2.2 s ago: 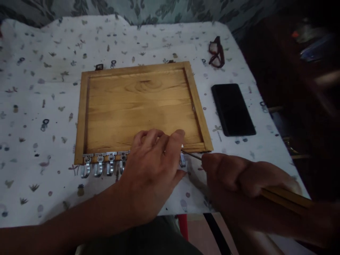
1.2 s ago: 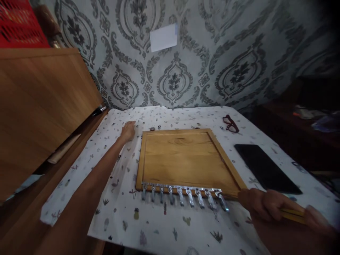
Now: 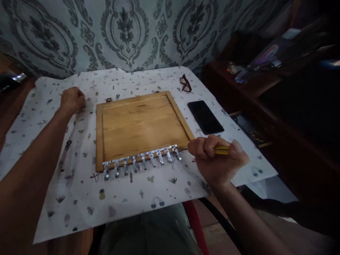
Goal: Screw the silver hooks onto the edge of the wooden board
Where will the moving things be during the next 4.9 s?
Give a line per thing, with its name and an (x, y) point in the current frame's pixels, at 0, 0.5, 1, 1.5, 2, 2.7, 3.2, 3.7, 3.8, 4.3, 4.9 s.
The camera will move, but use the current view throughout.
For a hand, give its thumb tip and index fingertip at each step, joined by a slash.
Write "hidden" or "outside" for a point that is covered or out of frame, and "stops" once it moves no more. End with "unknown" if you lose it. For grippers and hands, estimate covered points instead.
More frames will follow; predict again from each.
yellow and black screwdriver: (219, 149) (221, 150) (225, 151) (229, 152) (230, 151) stops
left hand: (85, 98)/(84, 99) (155, 134)/(156, 134) (173, 148)/(173, 151) (173, 148)/(175, 153) (175, 149)/(176, 152) stops
right hand: (233, 142)/(214, 160) (236, 140)/(218, 159) (246, 140)/(222, 161) (249, 142)/(225, 163) (251, 135)/(228, 163) unknown

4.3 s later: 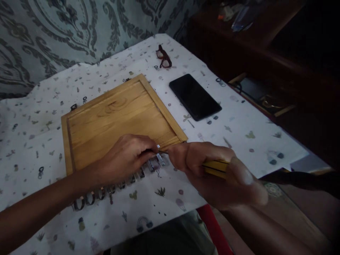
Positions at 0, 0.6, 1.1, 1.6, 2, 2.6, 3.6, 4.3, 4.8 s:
yellow and black screwdriver: (210, 166) (210, 168) (210, 169) (209, 171) (210, 173) (205, 174) (203, 176) stops
left hand: (154, 152)/(158, 157) (155, 153)/(158, 158) (155, 153)/(156, 159) (153, 152)/(157, 158) (153, 154)/(160, 158) (151, 165)/(145, 153) (152, 169)/(143, 157) (158, 168)/(149, 154) (164, 168)/(150, 154)

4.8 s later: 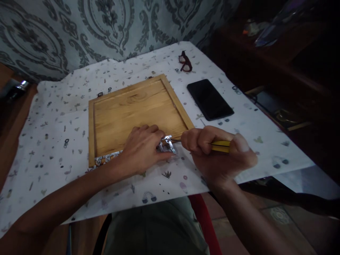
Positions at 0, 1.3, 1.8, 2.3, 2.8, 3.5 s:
yellow and black screwdriver: (216, 145) (217, 146) (216, 146) (216, 142) (228, 139) (212, 133)
left hand: (174, 155)/(162, 143) (174, 157)/(161, 141) (171, 151)/(162, 143) stops
right hand: (232, 131)/(212, 157) (235, 131)/(213, 157) (233, 131)/(213, 158) (237, 126)/(214, 154) (256, 116)/(225, 153) (231, 109)/(210, 146)

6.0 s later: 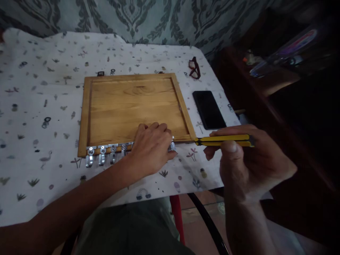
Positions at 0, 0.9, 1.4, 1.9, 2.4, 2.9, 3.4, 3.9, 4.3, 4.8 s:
yellow and black screwdriver: hidden (208, 132) (208, 129) (210, 129) (213, 136) (206, 137) (201, 138) (195, 137) (195, 137) (206, 134)

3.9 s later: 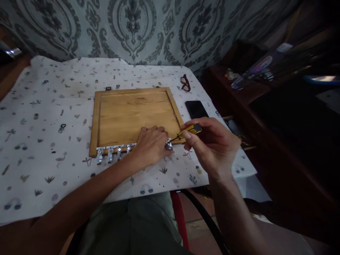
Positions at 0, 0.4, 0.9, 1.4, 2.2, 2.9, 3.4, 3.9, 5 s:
yellow and black screwdriver: (185, 132) (185, 133) (192, 130) (189, 130) (188, 130) (190, 129) (196, 134) stops
right hand: (178, 132)/(184, 126) (182, 132)/(181, 126) (192, 126)/(194, 121) (188, 126)/(190, 121) (184, 128)/(184, 117) (183, 123)/(191, 126) (193, 126)/(199, 129) (189, 126)/(195, 128) (189, 138)/(187, 132)

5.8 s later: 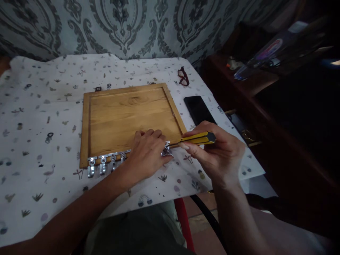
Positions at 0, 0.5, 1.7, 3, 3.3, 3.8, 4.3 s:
yellow and black screwdriver: (192, 140) (212, 137) (199, 141) (190, 141) (194, 136) (193, 143) (188, 145)
right hand: (176, 142)/(183, 140) (196, 132)/(201, 134) (196, 135)/(192, 131) (206, 115)/(203, 140) (203, 126)/(196, 133) (182, 145)/(182, 137) (176, 147)/(178, 141)

